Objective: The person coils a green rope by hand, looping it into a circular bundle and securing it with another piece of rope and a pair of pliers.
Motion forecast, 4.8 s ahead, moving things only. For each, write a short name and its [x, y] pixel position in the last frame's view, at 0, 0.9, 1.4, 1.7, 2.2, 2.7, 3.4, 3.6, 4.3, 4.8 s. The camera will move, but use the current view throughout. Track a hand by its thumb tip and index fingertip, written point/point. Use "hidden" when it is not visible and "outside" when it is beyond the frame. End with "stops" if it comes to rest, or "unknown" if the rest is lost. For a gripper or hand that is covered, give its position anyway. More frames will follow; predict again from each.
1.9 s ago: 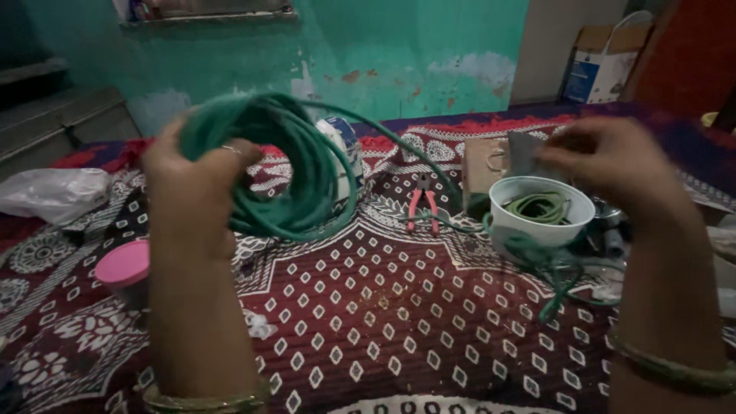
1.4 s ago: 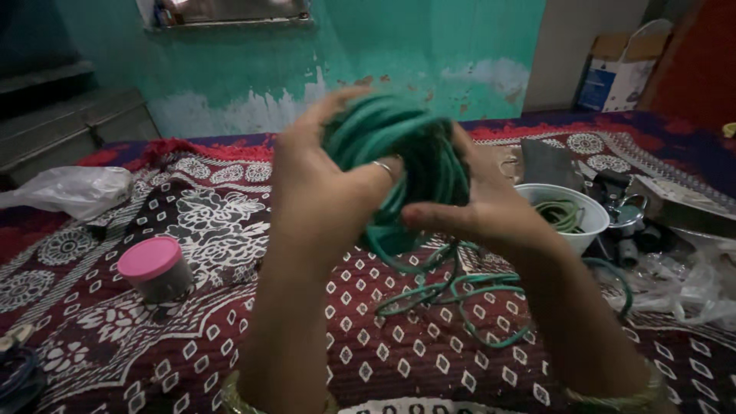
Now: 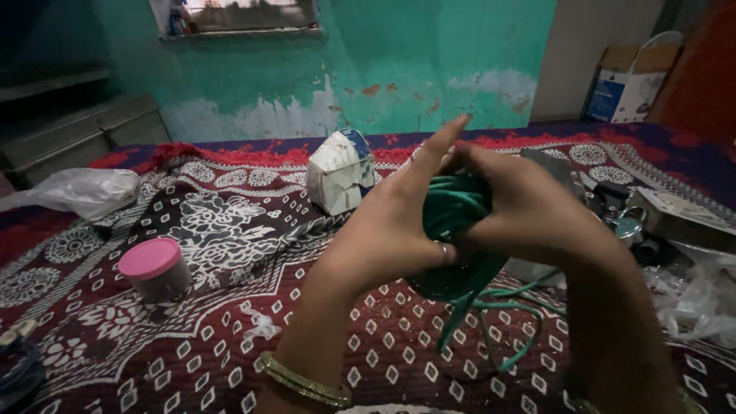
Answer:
coiled green rope: [457, 233] [372, 131] [456, 137] [467, 173] [458, 198] [376, 144] [446, 154] [440, 212] [354, 185] [272, 182]
left hand: [454, 256]/[465, 108] [348, 149]/[317, 104] [428, 155]/[434, 140] [460, 214]/[368, 69] [438, 204]/[439, 148] [348, 152]/[322, 120] [428, 152]/[350, 120] [414, 220]/[443, 75] [348, 170]/[329, 124] [255, 158]/[225, 124]
right hand: [459, 238]/[437, 165] [401, 183]/[398, 141] [477, 139]/[492, 109] [474, 183]/[480, 130] [464, 196]/[466, 118] [393, 178]/[408, 127] [466, 171]/[477, 126] [435, 235]/[423, 179] [503, 172]/[499, 161] [619, 140]/[614, 132]

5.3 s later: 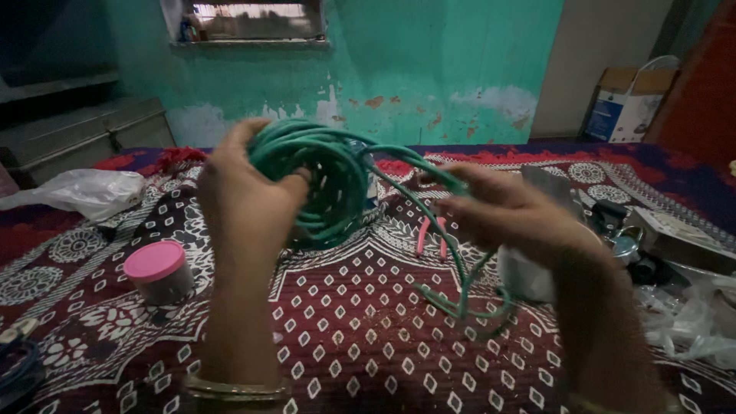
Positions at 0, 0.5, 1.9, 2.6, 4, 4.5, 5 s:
coiled green rope: [311, 184] [315, 193] [283, 218] [326, 223] [370, 244] [395, 212] [417, 182]
left hand: [311, 173]/[271, 121] [306, 185]/[282, 139] [279, 202]/[254, 172] [316, 213]/[297, 176] [370, 237]/[369, 199] [382, 197]/[373, 168] [400, 192]/[381, 173]
right hand: [457, 212]/[434, 192] [542, 180]/[545, 164] [567, 225]/[543, 178] [557, 142]/[548, 123] [381, 250]/[370, 207] [428, 180]/[434, 173] [431, 194]/[444, 179]

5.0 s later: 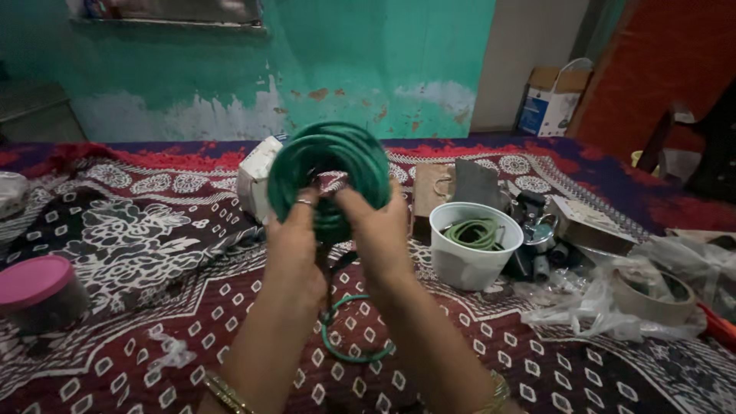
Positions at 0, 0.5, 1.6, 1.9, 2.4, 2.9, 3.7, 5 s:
coiled green rope: [329, 181] [366, 250] [202, 206] [170, 213] [303, 228] [302, 184] [332, 216] [339, 224]
left hand: [311, 191]/[294, 171] [348, 266]/[358, 172] [187, 195]/[166, 167] [156, 201]/[130, 172] [286, 219]/[286, 161] [274, 191]/[243, 159] [313, 215]/[314, 145] [310, 252]/[329, 157]
right hand: [341, 193]/[357, 176] [379, 249]/[351, 189] [580, 119]/[570, 136] [428, 212]/[425, 169] [296, 247]/[316, 147] [319, 177]/[340, 151] [333, 231]/[330, 155] [335, 236]/[331, 166]

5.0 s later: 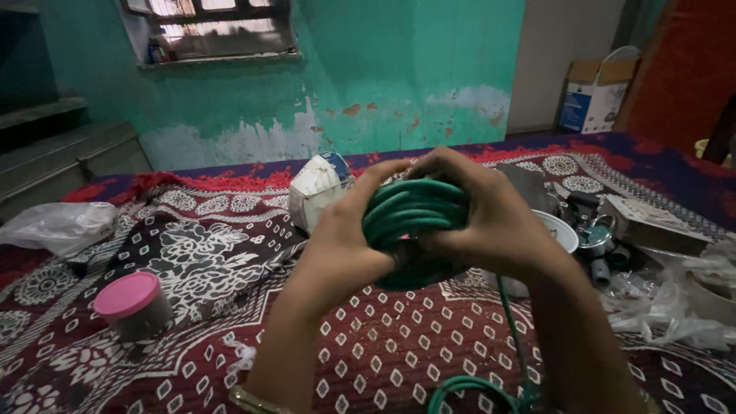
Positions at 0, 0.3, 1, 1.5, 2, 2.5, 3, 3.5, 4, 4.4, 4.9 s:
coiled green rope: [416, 230] [409, 210] [385, 183] [402, 226] [375, 186] [369, 179] [431, 182] [405, 241] [364, 179] [400, 179] [433, 248]
left hand: [389, 258]/[403, 168] [383, 215]/[382, 160] [374, 202]/[376, 193] [389, 256]/[376, 126] [362, 200]/[344, 139] [332, 199]/[353, 183] [410, 218]/[347, 111] [384, 247]/[398, 163] [342, 174]/[297, 143] [372, 190]/[356, 158] [416, 269]/[427, 157]
right hand: [415, 242]/[408, 177] [412, 220]/[419, 144] [406, 191]/[420, 166] [418, 239]/[407, 179] [401, 207]/[414, 136] [384, 196]/[419, 160] [452, 173]/[464, 132] [414, 254]/[402, 182] [388, 195]/[393, 165] [428, 174]/[435, 139] [437, 259]/[403, 192]

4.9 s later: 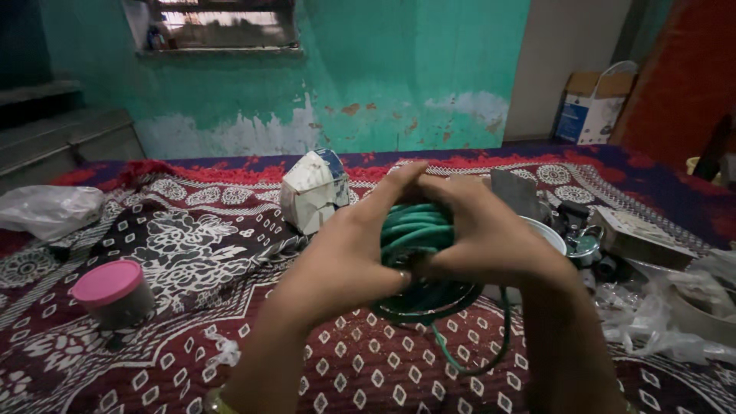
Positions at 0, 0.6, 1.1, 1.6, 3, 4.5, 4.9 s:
coiled green rope: [420, 255] [398, 197] [384, 173] [424, 258] [429, 173] [379, 186] [408, 183]
left hand: [401, 276]/[417, 164] [387, 204]/[370, 148] [371, 192]/[327, 156] [410, 282]/[414, 168] [414, 199]/[349, 150] [368, 195]/[331, 176] [401, 204]/[371, 139]
right hand: [423, 267]/[393, 198] [399, 204]/[419, 138] [417, 175]/[405, 162] [430, 257]/[403, 181] [462, 170]/[472, 151] [417, 185]/[444, 165] [431, 185]/[462, 133]

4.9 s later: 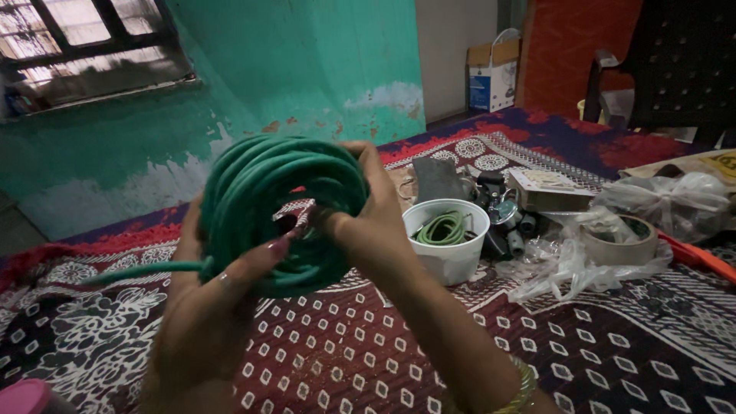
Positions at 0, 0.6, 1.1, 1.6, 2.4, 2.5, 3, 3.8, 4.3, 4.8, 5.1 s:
coiled green rope: [283, 215] [299, 243] [236, 223] [288, 209] [248, 235] [234, 238] [276, 214] [279, 231] [259, 208] [320, 199] [290, 219]
left hand: [268, 244]/[233, 179] [313, 264]/[273, 193] [229, 236]/[171, 218] [270, 235]/[192, 173] [233, 240]/[201, 189] [223, 239]/[194, 189] [254, 244]/[254, 219] [278, 247]/[250, 196] [246, 234]/[222, 232] [262, 265]/[237, 168] [280, 241]/[215, 178]
right hand: [312, 208]/[329, 149] [319, 248]/[298, 175] [275, 217]/[284, 201] [315, 204]/[330, 149] [285, 253]/[283, 160] [266, 268]/[270, 163] [296, 214]/[321, 155] [287, 246]/[300, 150] [286, 223]/[299, 200] [350, 172]/[340, 139] [300, 215]/[302, 166]

